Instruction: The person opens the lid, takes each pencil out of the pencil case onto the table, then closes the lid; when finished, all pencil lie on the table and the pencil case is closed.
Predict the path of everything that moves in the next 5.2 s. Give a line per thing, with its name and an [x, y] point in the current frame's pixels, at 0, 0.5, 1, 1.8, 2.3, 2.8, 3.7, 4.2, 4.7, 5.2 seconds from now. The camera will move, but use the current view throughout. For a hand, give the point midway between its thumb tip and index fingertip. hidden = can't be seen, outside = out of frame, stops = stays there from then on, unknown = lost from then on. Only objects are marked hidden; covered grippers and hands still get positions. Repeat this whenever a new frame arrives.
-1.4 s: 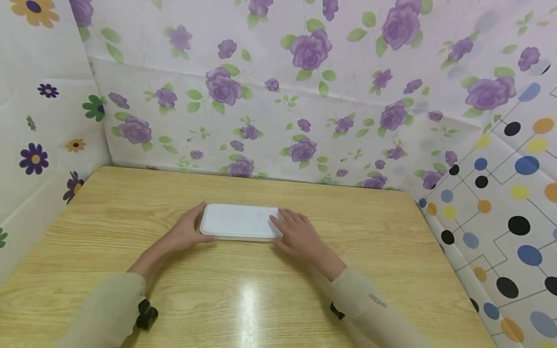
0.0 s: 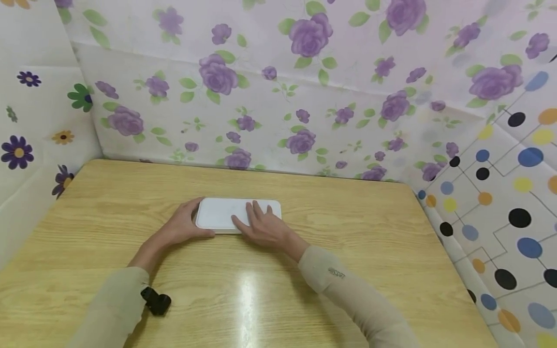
white pencil case lid: [238, 214] [238, 212] [238, 214] [241, 194] [241, 187] stops
right hand: [237, 222] [238, 219] [260, 222] [271, 196] [278, 185] [279, 175] [277, 176] [277, 176] [277, 176] [281, 180]

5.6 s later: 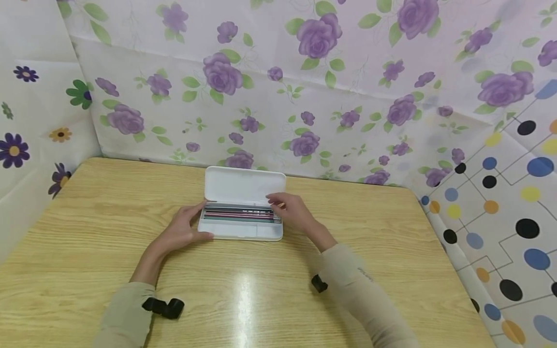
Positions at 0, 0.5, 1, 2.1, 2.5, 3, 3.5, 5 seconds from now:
black pencil: hidden hidden [244, 209] [248, 202] [261, 189] [291, 182] [302, 188] [298, 206]
right hand: [266, 201] [251, 210] [251, 213] [255, 206] [268, 200] [289, 192] [298, 195] [295, 209]

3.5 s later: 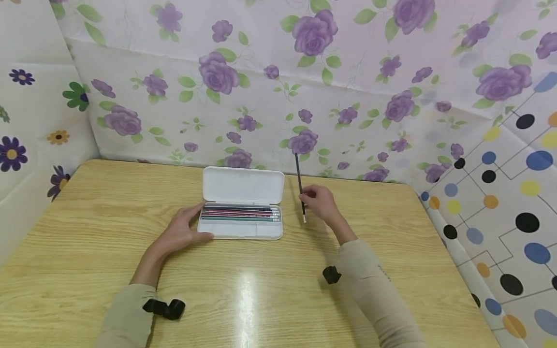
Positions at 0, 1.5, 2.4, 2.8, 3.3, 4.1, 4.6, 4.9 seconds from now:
black pencil: [300, 187] [296, 205] stops
right hand: [297, 194] [294, 207] [284, 200] [262, 206] [250, 212] [249, 213] [251, 209] [252, 209]

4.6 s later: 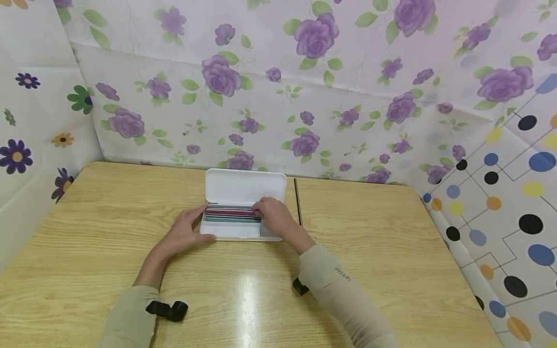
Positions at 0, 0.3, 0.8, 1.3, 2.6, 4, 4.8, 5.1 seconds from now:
red striped pencil: [244, 212] [245, 211] [252, 198] [276, 182] [310, 204] [306, 207] stops
right hand: [253, 211] [254, 211] [262, 204] [278, 193] [306, 210] [304, 211] [304, 207] [294, 201]

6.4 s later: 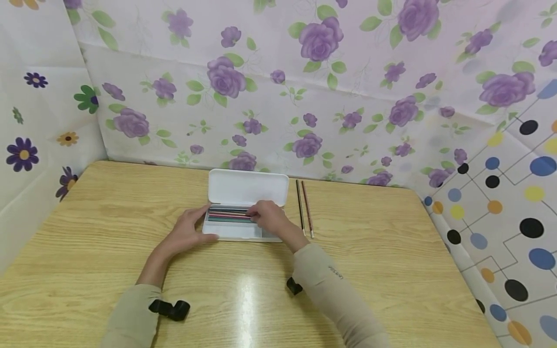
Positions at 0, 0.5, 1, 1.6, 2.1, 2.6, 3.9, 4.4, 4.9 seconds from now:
red striped pencil: [245, 215] [247, 215] [269, 196] [320, 200] [329, 205] [324, 209] [321, 210] stops
right hand: [247, 216] [249, 215] [263, 204] [301, 200] [316, 201] [312, 206] [309, 199] [284, 202] [262, 212]

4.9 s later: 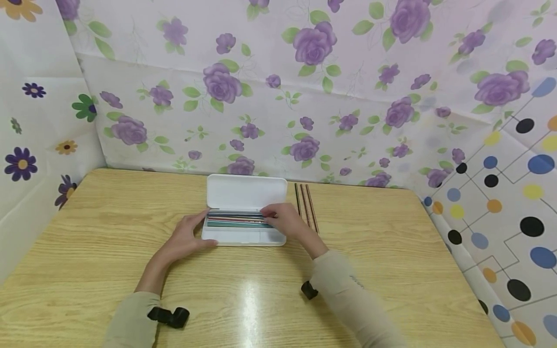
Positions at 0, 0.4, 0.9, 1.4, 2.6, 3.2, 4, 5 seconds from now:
red striped pencil: [245, 219] [245, 219] [244, 221] [244, 221] [246, 202] [266, 194] [311, 201] [320, 211]
right hand: [260, 216] [255, 219] [253, 223] [253, 222] [256, 211] [269, 205] [307, 204] [317, 214]

